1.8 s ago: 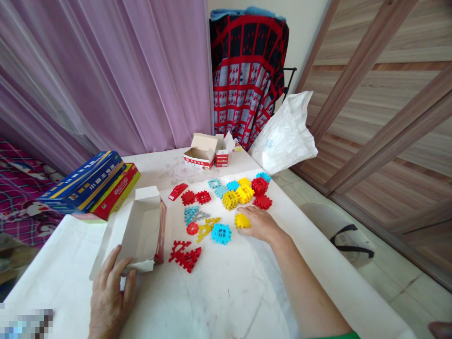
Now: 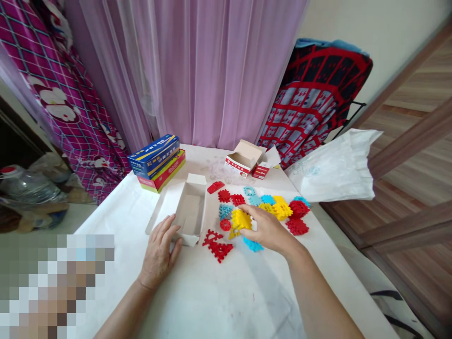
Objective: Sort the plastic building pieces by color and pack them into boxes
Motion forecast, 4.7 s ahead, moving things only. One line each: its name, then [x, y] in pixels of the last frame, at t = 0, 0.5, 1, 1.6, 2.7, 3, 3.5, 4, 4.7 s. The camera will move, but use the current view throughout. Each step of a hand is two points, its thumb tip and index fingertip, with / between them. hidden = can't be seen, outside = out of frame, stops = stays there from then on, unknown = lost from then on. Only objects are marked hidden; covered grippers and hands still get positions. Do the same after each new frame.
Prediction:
yellow solid square building piece: [241, 220] [193, 217] [188, 227] stops
yellow windowed square building piece: [266, 208] [266, 208] [266, 209] [266, 210] [237, 196] [198, 198] [191, 212] stops
left hand: [178, 239]/[180, 227] [178, 240]/[173, 220] [179, 240]/[175, 219] stops
right hand: [243, 230]/[236, 208] [192, 228]/[187, 208] [242, 197]/[234, 189] [276, 214]/[263, 204] [235, 206]/[229, 183] [197, 207]/[193, 188] [192, 210]/[189, 190] [263, 198]/[256, 193] [268, 221]/[258, 209]

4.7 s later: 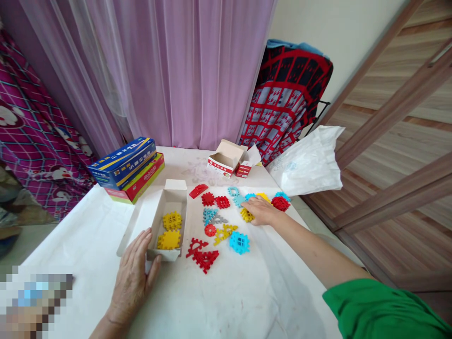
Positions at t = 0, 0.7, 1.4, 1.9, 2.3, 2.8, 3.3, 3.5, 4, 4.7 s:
yellow windowed square building piece: [247, 215] [181, 195] [173, 206] stops
red triangular building piece: [206, 259] [206, 259] [206, 259] [206, 259] [206, 259] [205, 257] [182, 205] [172, 212] stops
right hand: [253, 222]/[243, 210] [183, 206]/[179, 186] [215, 198]/[212, 198] [197, 201]/[191, 202] [220, 232]/[218, 230] [212, 259]/[211, 257] [189, 207]/[190, 207] [176, 212]/[178, 212] [178, 211]/[182, 212] [177, 212]/[182, 214]

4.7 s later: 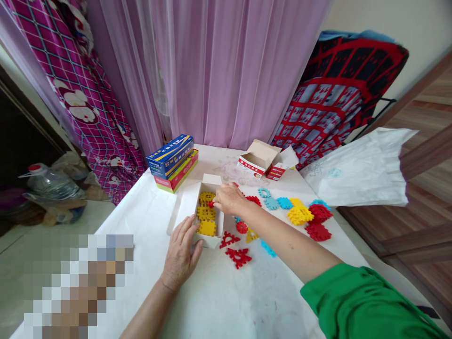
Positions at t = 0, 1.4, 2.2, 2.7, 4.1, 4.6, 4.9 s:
yellow solid square building piece: [297, 202] [297, 202] [297, 202] [297, 202] [294, 198] [217, 197] [205, 213]
red triangular building piece: [211, 204] [252, 257] stops
right hand: [213, 204]/[217, 207] [275, 228]/[271, 224] [290, 204]/[291, 197] [302, 197]/[302, 193] [295, 202]/[293, 197] [221, 206]/[213, 189] [210, 213]/[202, 194]

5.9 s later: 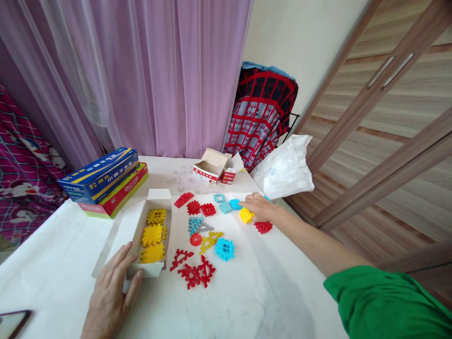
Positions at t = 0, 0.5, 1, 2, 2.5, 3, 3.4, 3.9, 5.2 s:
yellow square building piece: [246, 214] [239, 203] [156, 210] [155, 218] stops
yellow square building piece: hidden [246, 216] [246, 216] [246, 216] [243, 214] [233, 207] [142, 225] [117, 250] [117, 250]
right hand: [252, 219]/[241, 209] [242, 211]/[230, 196] [164, 212]/[145, 210] [256, 211]/[253, 206] [239, 219]/[245, 211] [232, 214]/[228, 201] [159, 233]/[143, 214] [200, 200]/[195, 197] [239, 223]/[238, 212]

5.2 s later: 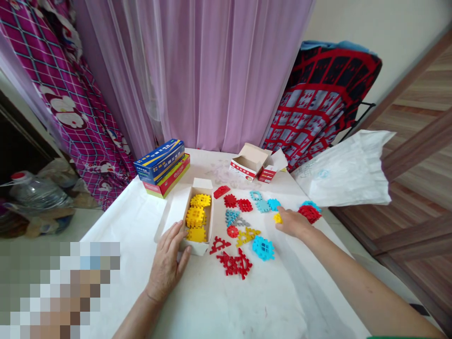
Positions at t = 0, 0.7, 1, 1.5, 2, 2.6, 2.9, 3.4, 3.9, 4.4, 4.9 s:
dark red cardboard box with white interior: [198, 219] [198, 219] [198, 219] [196, 220] [177, 225] [177, 225] [182, 223] [175, 226] [181, 225] stops
yellow square building piece: [278, 218] [190, 227] [158, 234] stops
left hand: [187, 246]/[188, 233] [187, 247]/[180, 225] [186, 246]/[181, 226] [170, 249]/[162, 230] [119, 255]/[117, 242] [122, 263]/[133, 243] [155, 250]/[153, 231] [140, 239]/[121, 227] [146, 241]/[145, 226] [147, 221]/[146, 211] [111, 211]/[119, 212]
right hand: [278, 223]/[277, 211] [197, 234]/[185, 210] [225, 200]/[219, 193] [220, 209]/[213, 204] [195, 247]/[184, 248] [210, 199]/[204, 196] [206, 202]/[202, 205] [202, 214]/[202, 209] [204, 217]/[200, 206] [198, 210]/[196, 203] [216, 185]/[213, 186]

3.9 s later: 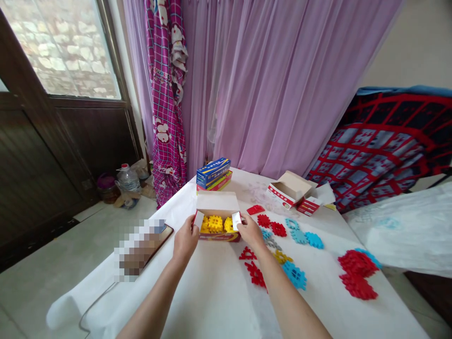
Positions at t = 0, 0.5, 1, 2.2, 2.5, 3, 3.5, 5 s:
left hand: [195, 226]/[195, 215] [198, 211]/[197, 205] [179, 197]/[180, 200] [201, 196]/[203, 195] [198, 210]/[201, 206] [197, 215]/[202, 210] [197, 214]/[205, 204] [198, 224]/[208, 214]
right hand: [239, 223]/[237, 214] [236, 216]/[234, 210] [254, 200]/[251, 201] [242, 206]/[238, 206] [240, 217]/[236, 216] [232, 229]/[231, 212] [232, 225]/[228, 212] [229, 235]/[224, 220]

